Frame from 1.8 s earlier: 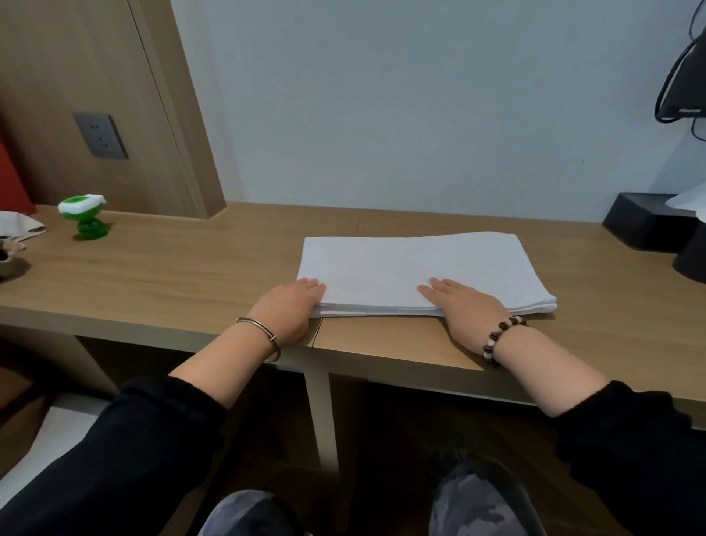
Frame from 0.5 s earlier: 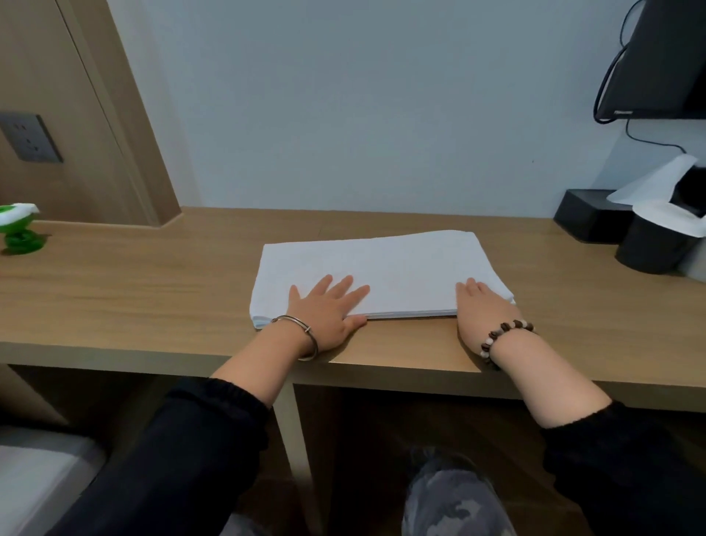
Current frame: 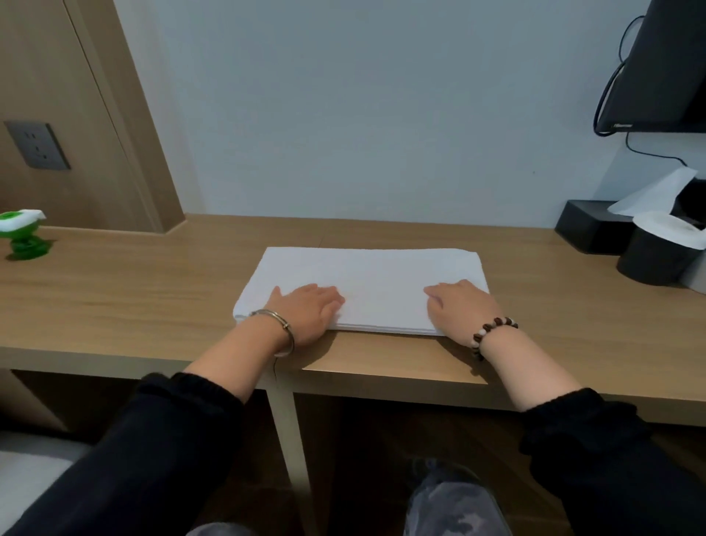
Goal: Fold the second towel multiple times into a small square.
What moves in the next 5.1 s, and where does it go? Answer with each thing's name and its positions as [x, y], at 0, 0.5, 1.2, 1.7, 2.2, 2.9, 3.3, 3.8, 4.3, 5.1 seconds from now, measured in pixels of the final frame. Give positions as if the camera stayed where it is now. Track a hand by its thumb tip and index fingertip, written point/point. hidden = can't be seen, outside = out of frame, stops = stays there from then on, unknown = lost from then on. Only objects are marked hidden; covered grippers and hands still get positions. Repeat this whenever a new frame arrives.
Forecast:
folded white towel: [370, 288] [326, 293] [326, 293] [324, 294] [326, 296] [376, 315] [383, 313] [404, 307] stops
left hand: [333, 299]/[342, 300] [331, 294]/[322, 273] [331, 293]/[323, 271] [331, 293]/[323, 271] [330, 294]/[322, 271] [339, 308]/[342, 286] [340, 304]/[339, 281] [350, 317]/[348, 296] [287, 315]/[298, 303] [273, 298]/[269, 307]
right hand: [435, 292]/[430, 298] [438, 279]/[414, 267] [443, 298]/[439, 306] [412, 276]/[440, 303] [382, 310]/[397, 290] [394, 289]/[395, 271] [401, 273]/[405, 250] [372, 285]/[366, 264] [381, 284]/[368, 264] [382, 283]/[373, 262]

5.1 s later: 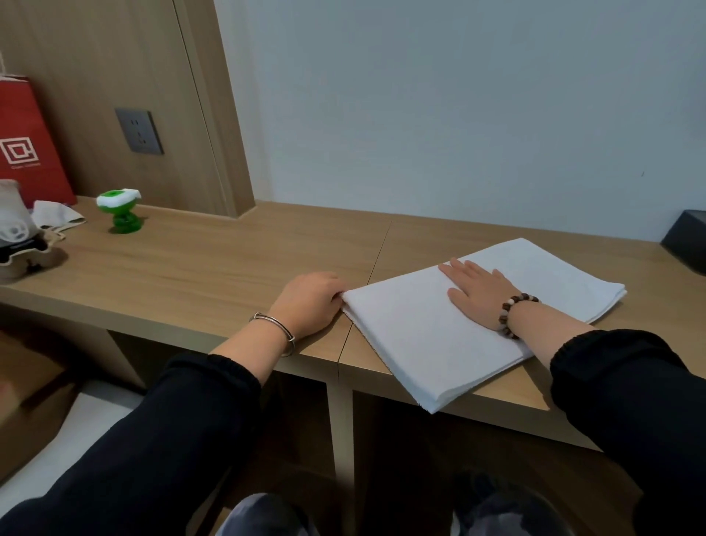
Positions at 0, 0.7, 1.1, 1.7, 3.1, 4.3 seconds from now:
folded white towel: [480, 313] [480, 314] [476, 312] [469, 307] [384, 303] [346, 302]
left hand: [339, 291]/[333, 300] [366, 283]/[352, 294] [343, 277]/[338, 279] [400, 301]/[387, 276] [416, 304]/[408, 288] [384, 308]/[378, 281]
right hand: [450, 286]/[441, 264] [451, 287]/[443, 263] [446, 285]/[447, 262] [489, 282]/[496, 263] [454, 298]/[476, 280] [461, 342]/[460, 344]

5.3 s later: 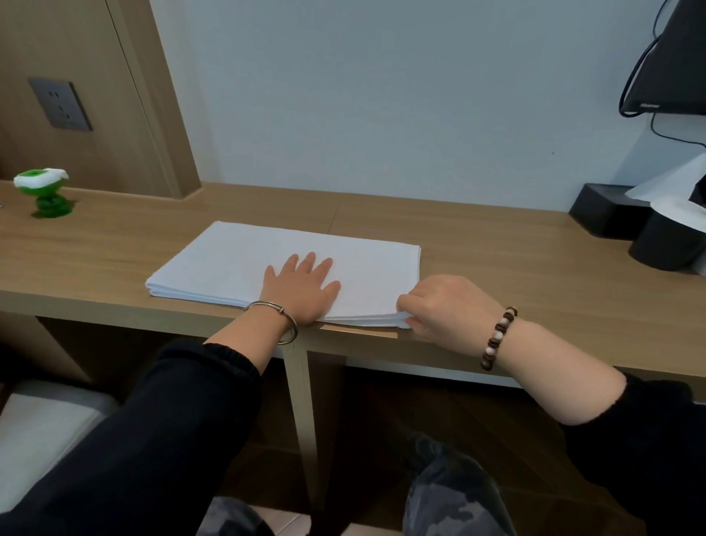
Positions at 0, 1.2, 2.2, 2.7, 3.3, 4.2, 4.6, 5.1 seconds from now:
folded white towel: [298, 271] [296, 272] [296, 268] [294, 271] [429, 86] [394, 267] stops
left hand: [334, 278]/[329, 254] [378, 314]/[379, 295] [385, 288]/[385, 270] [386, 293]/[380, 282] [393, 19]/[412, 35] [317, 279]/[318, 275] [319, 282]/[313, 281] [310, 280]/[310, 278]
right hand: [404, 306]/[402, 307] [411, 315]/[406, 305] [410, 298]/[415, 307] [415, 279]/[398, 266] [415, 205]/[453, 147] [380, 292]/[382, 289] [396, 281]/[374, 271] [390, 295]/[385, 301]

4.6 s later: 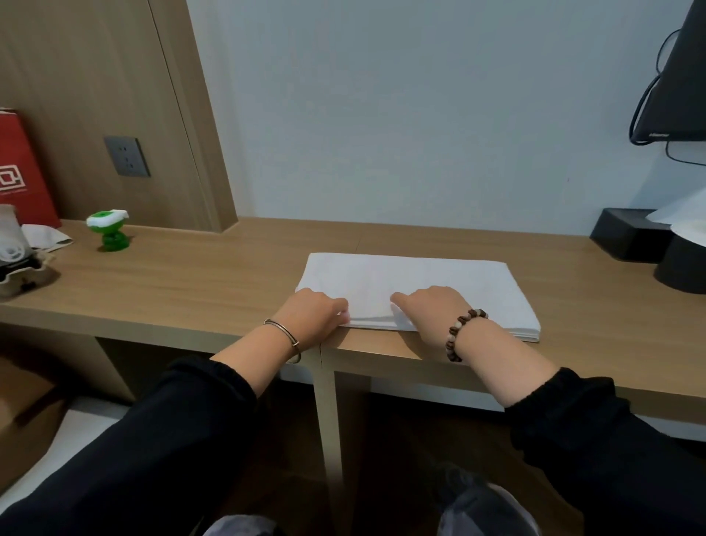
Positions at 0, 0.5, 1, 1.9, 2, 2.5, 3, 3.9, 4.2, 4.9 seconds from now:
folded white towel: [414, 291] [413, 293] [412, 292] [406, 293] [407, 294] [408, 296] [409, 297] [413, 306] stops
left hand: [344, 306]/[339, 306] [337, 305]/[337, 303] [321, 315]/[326, 316] [331, 303]/[324, 317] [331, 302]/[324, 311] [375, 290]/[369, 269] [370, 296]/[354, 273] [379, 278]/[376, 259] [352, 275]/[341, 256] [346, 274]/[349, 271]
right hand: [417, 305]/[396, 296] [411, 319]/[407, 324] [420, 318]/[407, 321] [478, 288]/[491, 319] [441, 277]/[451, 294] [406, 309]/[410, 288] [437, 277]/[446, 263] [400, 273]/[407, 257] [436, 283]/[444, 265] [451, 278]/[446, 278]

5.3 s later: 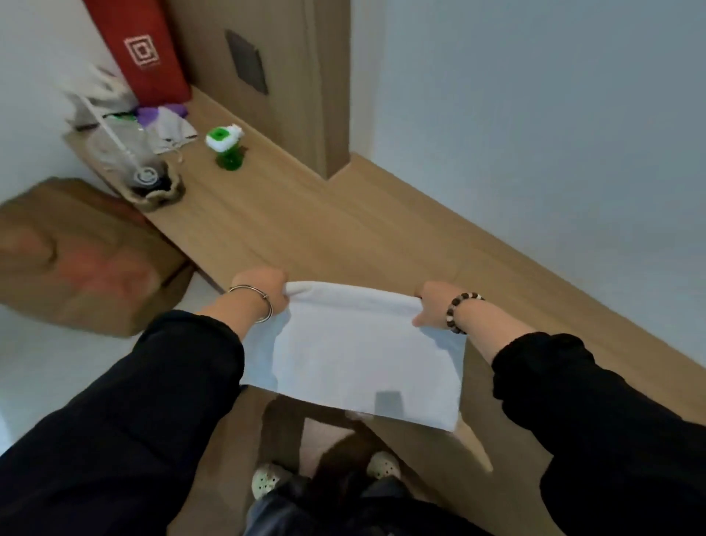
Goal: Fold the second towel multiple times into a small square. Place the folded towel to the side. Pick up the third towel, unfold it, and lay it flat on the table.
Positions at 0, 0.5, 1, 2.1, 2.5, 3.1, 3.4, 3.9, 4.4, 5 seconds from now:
folded white towel: [355, 348] outside outside outside outside outside outside outside outside outside
left hand: [284, 293]/[279, 288] outside outside outside outside outside outside outside outside outside
right hand: [411, 319]/[423, 312] [16, 331]/[15, 336] outside outside outside outside outside outside outside outside

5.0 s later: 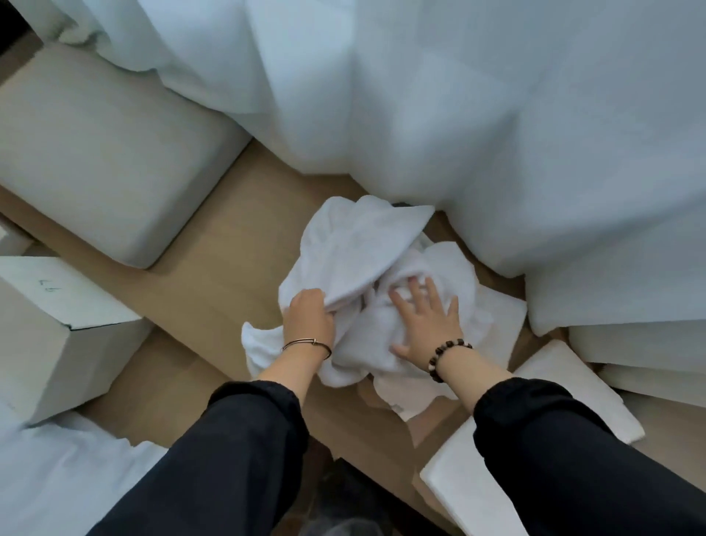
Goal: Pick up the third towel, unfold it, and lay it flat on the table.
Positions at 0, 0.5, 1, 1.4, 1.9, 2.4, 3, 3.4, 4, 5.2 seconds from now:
crumpled white towel: [336, 265] [391, 264] hidden hidden hidden hidden hidden hidden hidden hidden
left hand: [320, 306]/[323, 303] [380, 242]/[389, 244] unknown
right hand: [389, 340]/[390, 284] [384, 320]/[448, 229] unknown

